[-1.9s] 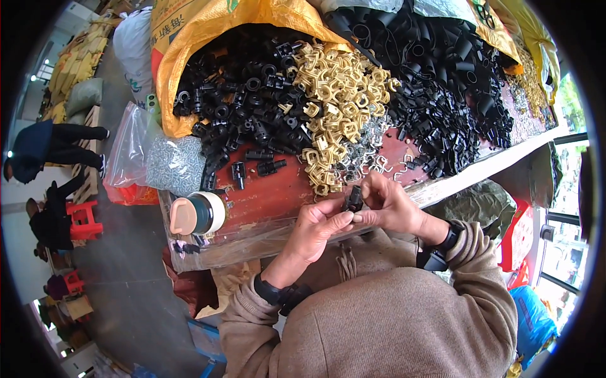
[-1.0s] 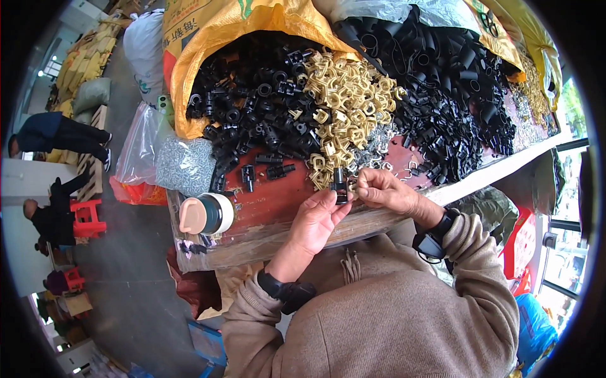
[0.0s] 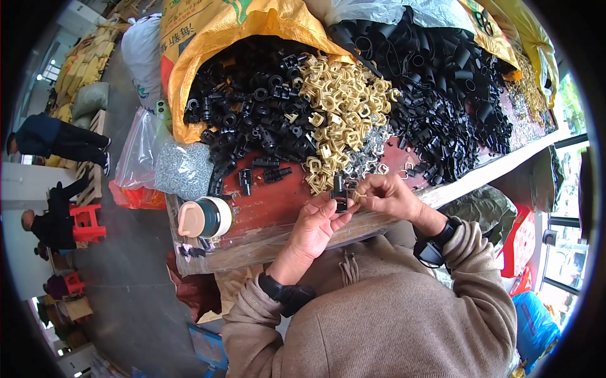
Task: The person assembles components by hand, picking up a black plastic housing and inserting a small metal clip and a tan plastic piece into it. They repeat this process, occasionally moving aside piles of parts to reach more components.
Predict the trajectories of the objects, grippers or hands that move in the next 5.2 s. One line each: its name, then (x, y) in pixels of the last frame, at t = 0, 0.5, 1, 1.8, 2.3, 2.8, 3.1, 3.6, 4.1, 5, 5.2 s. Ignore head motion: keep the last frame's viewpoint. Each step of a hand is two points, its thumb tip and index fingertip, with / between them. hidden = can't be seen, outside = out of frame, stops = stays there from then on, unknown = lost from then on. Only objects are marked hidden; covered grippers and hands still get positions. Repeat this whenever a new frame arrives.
black plastic housing: (340, 192) (349, 198) (354, 197) (354, 190) (360, 188) (364, 200) (368, 209) (359, 200) (363, 197) (358, 203) (361, 207)
tan plastic piece: (356, 197) (350, 206) (353, 207) (352, 201) (359, 199) (358, 203) (358, 205) (356, 209) (360, 204) hidden hidden
black plastic tube sleeve: hidden hidden hidden hidden hidden hidden hidden hidden (471, 104) (380, 203) (385, 204)
small black plastic button: hidden hidden hidden (408, 166) (380, 178) (366, 198) hidden hidden hidden hidden hidden
left hand: (333, 204)/(341, 193) (337, 210)/(343, 198) (346, 207)/(351, 200) (345, 200)/(352, 196) (353, 200)/(359, 193) (357, 204)/(362, 193) (359, 212)/(367, 207) (350, 205)/(358, 199) (355, 203)/(358, 195) (360, 205)/(362, 194) (359, 210)/(362, 200)
right hand: (362, 201)/(360, 199) (358, 204)/(357, 205) (365, 202)/(370, 198) (404, 165)/(396, 166) (388, 171)/(371, 169) (369, 207)/(361, 187) (370, 219)/(369, 192) (481, 111)/(487, 110) (475, 111)/(477, 99) (382, 188)/(372, 184) (387, 187)/(375, 184)

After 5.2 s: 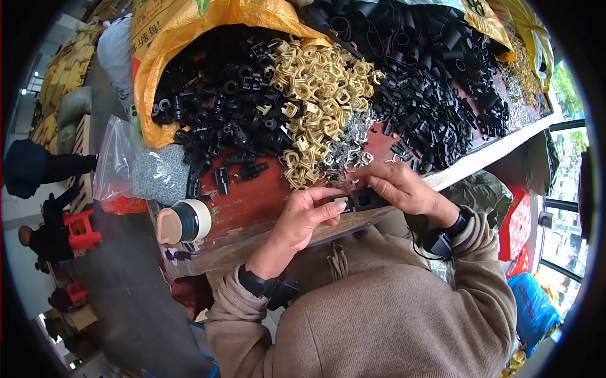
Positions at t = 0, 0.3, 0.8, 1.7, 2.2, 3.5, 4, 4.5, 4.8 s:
black plastic housing: (252, 171) (252, 171) (252, 171) (252, 171) (253, 171) (342, 199) (345, 198) (334, 188) (333, 184)
black plastic tube sleeve: (369, 198) (365, 203) (367, 216) (410, 193) hidden hidden hidden hidden hidden
left hand: (342, 206)/(346, 194) (346, 208)/(349, 196) (345, 204)/(345, 187) (327, 205)/(320, 178) (255, 182)/(247, 169) (331, 205)/(343, 196) (337, 209)/(346, 200) (326, 199)/(335, 193) (324, 196)/(334, 189)
right hand: (371, 180)/(358, 177) (370, 187)/(356, 177) (366, 241)/(341, 192) (415, 207)/(403, 188) (443, 191)/(445, 188) (351, 210)/(353, 204) (354, 211)/(361, 203) (365, 168)/(369, 159) (363, 174)/(366, 183)

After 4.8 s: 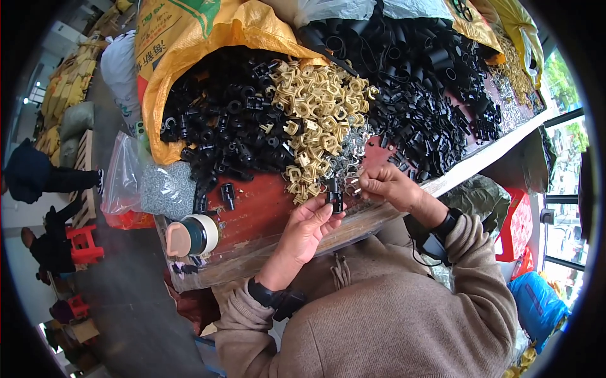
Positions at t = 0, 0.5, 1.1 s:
black plastic housing: (335, 196) (348, 206) (341, 201)
small metal clip: (357, 182) (351, 209) (341, 210)
left hand: (326, 207)/(336, 200) (335, 217)/(349, 208) (328, 211)/(342, 202)
right hand: (363, 185)/(366, 193) (354, 204)/(351, 214) (362, 212)/(359, 204)

